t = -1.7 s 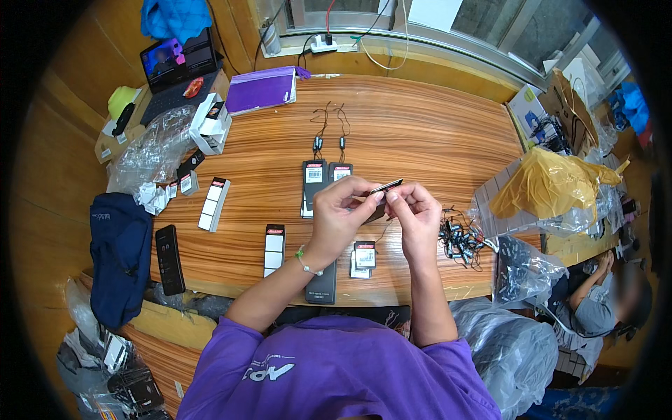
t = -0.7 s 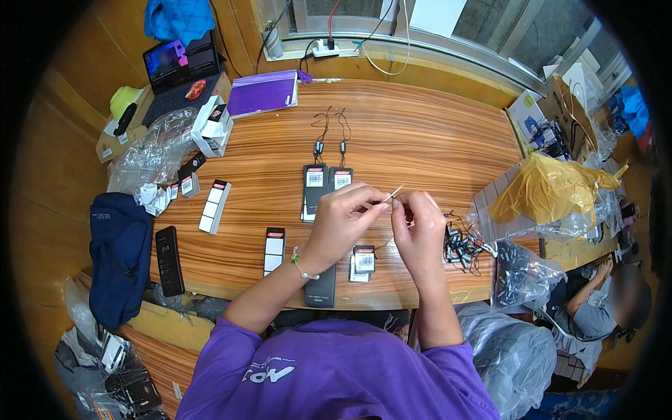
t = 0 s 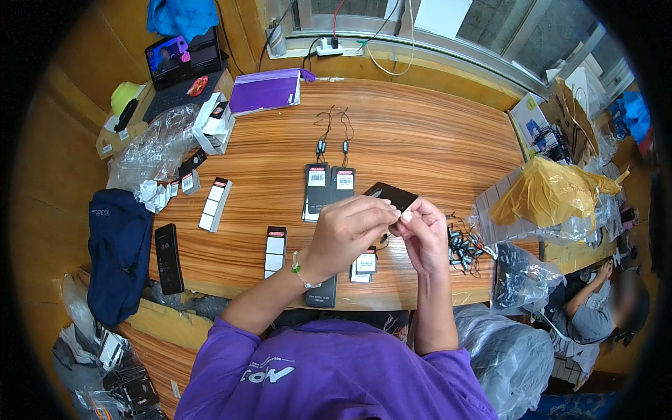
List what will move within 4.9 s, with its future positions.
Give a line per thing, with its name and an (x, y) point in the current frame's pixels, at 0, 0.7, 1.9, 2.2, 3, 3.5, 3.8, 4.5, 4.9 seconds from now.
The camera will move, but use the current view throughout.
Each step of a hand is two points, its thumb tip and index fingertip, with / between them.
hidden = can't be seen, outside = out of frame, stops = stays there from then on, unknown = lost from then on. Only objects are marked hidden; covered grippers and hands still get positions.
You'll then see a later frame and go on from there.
black hang tag with barcode label and cord: (391, 198) (395, 207) (407, 206) (403, 227) (376, 223) (380, 223) (377, 225) (370, 228) (366, 229)
long white tag with black and red top: (275, 251) (275, 251) (266, 259) (318, 216) (348, 199) (368, 188) (344, 173) (349, 185) (349, 182)
left hand: (386, 221)/(391, 215) (394, 212)/(396, 202) (278, 247)/(277, 226) (330, 202)/(324, 191) (370, 204)/(372, 194) (370, 203)/(376, 194) (369, 209)/(380, 204) (362, 218)/(376, 213) (362, 198)/(369, 191)
right hand: (404, 213)/(405, 216) (405, 208)/(404, 205) (443, 193)/(441, 184) (404, 197)/(405, 190) (382, 196)/(390, 193) (390, 191)/(389, 178) (395, 192)/(392, 193) (386, 206)/(385, 210) (455, 168)/(448, 167)

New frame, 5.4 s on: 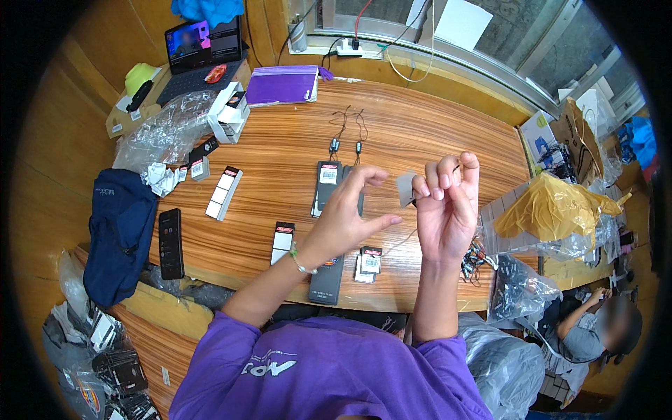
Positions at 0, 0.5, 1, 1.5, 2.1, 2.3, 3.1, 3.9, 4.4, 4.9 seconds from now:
black hang tag with barcode label and cord: (406, 189) (402, 202) (379, 205) (388, 223) (371, 222) (367, 227) (372, 207) (353, 188) stops
left hand: (394, 220)/(382, 183) (401, 217)/(391, 205) (381, 198)/(380, 186) (382, 201)/(385, 192) (376, 196)/(380, 192) (377, 200)/(383, 196) (381, 180)/(379, 149) (356, 170)/(355, 159) (353, 178)/(348, 163) (330, 254)/(326, 226)
right hand: (460, 180)/(468, 155) (463, 182)/(469, 163) (417, 197)/(417, 187) (408, 201)/(410, 192) (391, 204)/(394, 196) (390, 209)/(392, 196) (403, 171)/(388, 183) (379, 84)/(370, 96) (355, 107)/(352, 117) (371, 149)/(375, 147)

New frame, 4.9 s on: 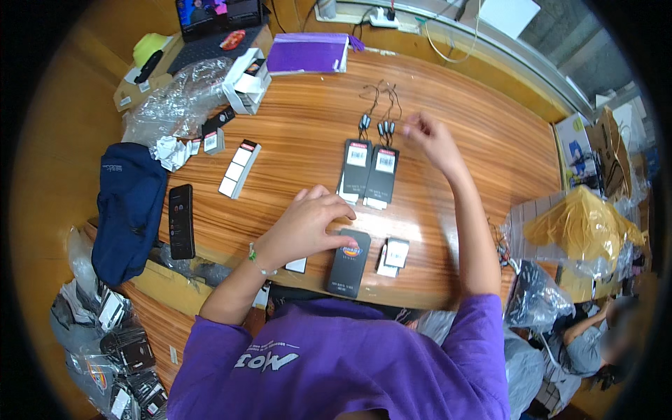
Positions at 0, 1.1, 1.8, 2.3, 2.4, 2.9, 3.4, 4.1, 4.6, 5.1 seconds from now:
black logo hang tag: (349, 262) (346, 264) (367, 257) (390, 259) (397, 263) (439, 266) (431, 259) (425, 210) (433, 204) (431, 206)
small barcode tag: (396, 253) (390, 255) (369, 247) (394, 255) (401, 260) (442, 265) (437, 257) (429, 209) hidden hidden
black cord with plastic seal: hidden hidden (485, 241) (502, 236) (499, 236) (476, 237) (461, 238) (440, 245) (423, 250) (423, 248)
left hand: (352, 245)/(349, 214) (348, 252)/(354, 235) (362, 244)/(366, 224) (389, 250)/(396, 241) (398, 254)/(405, 248) (442, 259)/(450, 256) (443, 252)/(446, 248) (426, 205)/(430, 189) (428, 209)/(431, 201) (425, 214)/(427, 204)
right hand: (401, 130)/(405, 127) (394, 261)/(396, 244) (489, 241)/(490, 235) (508, 235)/(510, 231) (506, 239)/(509, 233) (489, 235)/(487, 227) (521, 213)/(514, 211) (439, 215)/(441, 216) (437, 214)/(437, 220) (435, 211)/(432, 218)

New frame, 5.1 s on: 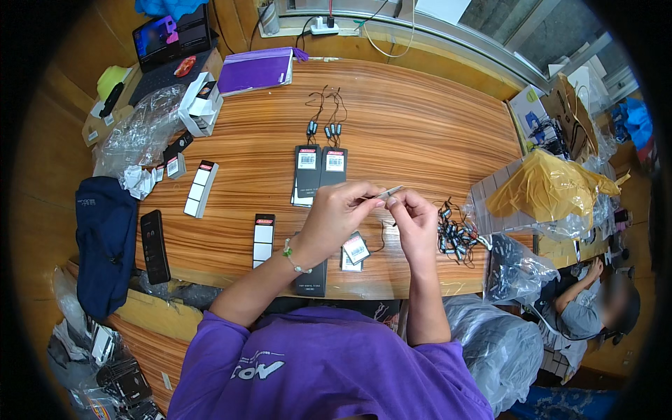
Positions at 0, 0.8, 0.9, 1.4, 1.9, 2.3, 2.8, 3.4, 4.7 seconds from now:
black logo hang tag: (384, 195) (384, 198) (389, 203) (377, 197) (420, 223) (419, 224) (385, 226) (381, 220) (387, 190)
black cord with plastic seal: (382, 237) (384, 221) (382, 235) (420, 201) hidden hidden hidden hidden (404, 184)
long white tag with black and red top: (264, 240) (264, 240) (264, 240) (264, 240) (264, 240) (260, 246) (351, 201) (382, 193) hidden
left hand: (378, 203)/(379, 194) (378, 209)/(380, 201) (382, 211)/(385, 205) (381, 216)/(386, 213) (275, 220)/(272, 193) (258, 232)/(258, 212) (358, 197)/(357, 187) (374, 203)/(376, 195) (379, 198)/(378, 186)
right hand: (389, 200)/(387, 208) (391, 200)/(394, 200) (394, 201)/(399, 197) (455, 180)/(449, 181) (446, 194)/(447, 175) (429, 201)/(436, 176) (382, 202)/(391, 168) (386, 196)/(398, 165) (446, 175)/(445, 160)

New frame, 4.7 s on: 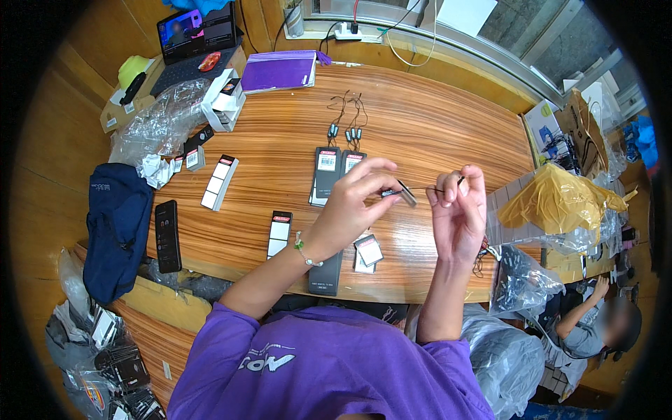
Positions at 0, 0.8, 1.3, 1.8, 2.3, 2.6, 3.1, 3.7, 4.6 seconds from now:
black logo hang tag: (405, 194) (394, 219) (389, 218) (379, 222) (377, 229) (376, 220) (377, 196) (323, 171) (324, 173)
small barcode tag: hidden hidden hidden hidden hidden (385, 210) (382, 186) (326, 158) (326, 160)
black cord with plastic seal: (422, 189) (401, 201) (395, 199) (389, 203) (390, 204) (395, 173) (422, 154) (332, 127) (333, 129)
left hand: (397, 201)/(397, 190) (394, 207)/(390, 195) (391, 204)/(382, 193) (389, 210)/(374, 197) (391, 209)/(374, 200) (389, 180)/(389, 156) (376, 192)/(389, 159) (325, 165)/(328, 142) (324, 255)/(316, 215)
right hand: (463, 183)/(462, 168) (417, 203)/(427, 186) (408, 206)/(418, 189) (401, 208)/(411, 195) (400, 204)/(399, 193) (407, 178)/(390, 189) (441, 142)/(425, 139) (374, 55)/(367, 55) (352, 104)/(357, 95)

